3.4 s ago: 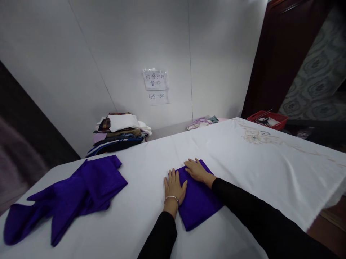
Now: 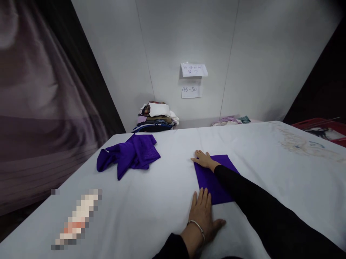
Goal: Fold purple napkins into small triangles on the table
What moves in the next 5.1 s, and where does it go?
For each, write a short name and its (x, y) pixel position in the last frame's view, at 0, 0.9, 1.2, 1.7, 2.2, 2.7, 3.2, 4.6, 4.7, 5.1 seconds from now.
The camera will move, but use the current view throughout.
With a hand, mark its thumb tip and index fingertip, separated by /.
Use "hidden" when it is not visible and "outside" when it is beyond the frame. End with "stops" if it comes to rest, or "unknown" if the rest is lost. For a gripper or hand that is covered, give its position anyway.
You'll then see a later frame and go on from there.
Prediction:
right hand: (192, 160)/(194, 153) (192, 158)/(194, 150) (192, 155)/(194, 149) (205, 187)/(198, 177) (211, 234)/(201, 208) (230, 209)/(225, 187) (246, 196)/(242, 178) (235, 172)/(232, 166) (241, 179)/(238, 172) (246, 189)/(242, 179)

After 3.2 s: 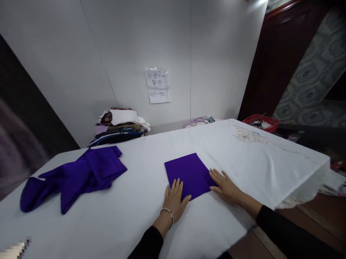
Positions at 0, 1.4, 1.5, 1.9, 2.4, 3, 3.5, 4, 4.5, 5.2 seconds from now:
folded purple napkin: (189, 176) (189, 179) (189, 178) (189, 179) (175, 196) stops
left hand: (189, 195)/(183, 181) (172, 172)/(168, 166) (171, 178)/(168, 170) (171, 195)/(167, 179) (149, 200)/(147, 189) (164, 207)/(154, 195) (164, 208)/(154, 195) (164, 207)/(154, 194) (164, 208)/(153, 195) (173, 168)/(169, 164)
right hand: (211, 188)/(208, 172) (202, 168)/(200, 163) (207, 173)/(205, 168) (210, 181)/(208, 173) (174, 189)/(170, 182) (156, 183)/(154, 173) (160, 169)/(163, 161) (151, 193)/(148, 182) (157, 176)/(159, 165) (167, 179)/(165, 169)

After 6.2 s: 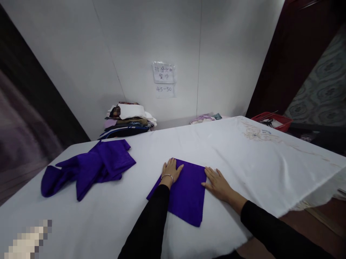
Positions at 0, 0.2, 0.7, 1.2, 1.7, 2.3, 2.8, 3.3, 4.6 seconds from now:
left hand: (183, 165)/(176, 160) (182, 163)/(174, 158) (167, 212)/(155, 196) unknown
right hand: (203, 184)/(203, 169) (205, 183)/(205, 170) (162, 211)/(155, 192) (160, 190)/(156, 177) (169, 166)/(169, 158) (169, 171)/(169, 161) (166, 218)/(159, 196) (170, 236)/(161, 206) (187, 177)/(187, 165)

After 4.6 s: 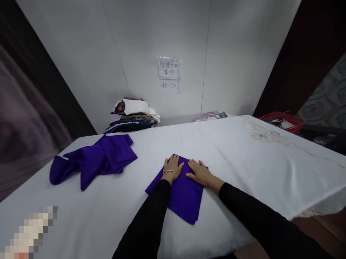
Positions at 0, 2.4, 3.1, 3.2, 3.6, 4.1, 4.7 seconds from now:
left hand: (183, 163)/(179, 157) (184, 167)/(178, 159) (174, 177)/(167, 168) (174, 178)/(167, 168) (174, 177)/(167, 168) (153, 198)/(145, 187) (164, 200)/(156, 186)
right hand: (186, 176)/(187, 163) (280, 170)/(276, 165) (174, 176)/(174, 165) (169, 174)/(168, 163) (167, 168)/(167, 159) unknown

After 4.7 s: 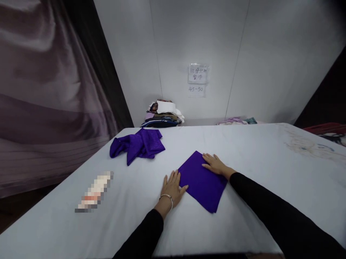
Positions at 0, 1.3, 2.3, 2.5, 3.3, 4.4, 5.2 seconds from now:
folded purple napkin: (203, 180) (203, 180) (201, 173) stops
left hand: (187, 185)/(180, 173) (196, 200)/(196, 185) (199, 187)/(200, 191) (200, 190)/(201, 187) (196, 186)/(196, 183) (201, 186)/(199, 193) (202, 186)/(200, 193)
right hand: (202, 164)/(201, 156) (232, 182)/(228, 170) (216, 194)/(209, 182) (213, 186)/(211, 188) (212, 186)/(212, 178) (212, 187)/(212, 187) (211, 189)/(210, 188)

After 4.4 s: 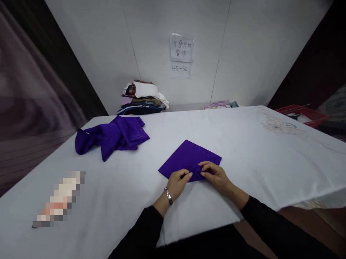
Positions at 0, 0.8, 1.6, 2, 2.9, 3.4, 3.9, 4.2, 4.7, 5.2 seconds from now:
folded purple napkin: (190, 162) (190, 162) (190, 163) (190, 165) (176, 149) stops
left hand: (192, 173)/(190, 180) (192, 174)/(191, 180) (195, 177)/(192, 184) (182, 162)/(184, 164) (165, 150)/(164, 149) (178, 155)/(177, 161) stops
right hand: (202, 173)/(202, 172) (201, 175)/(201, 175) (201, 176)/(200, 171) (200, 180)/(199, 179) (183, 160)/(182, 161) (183, 157)/(182, 149) (183, 155)/(182, 154) stops

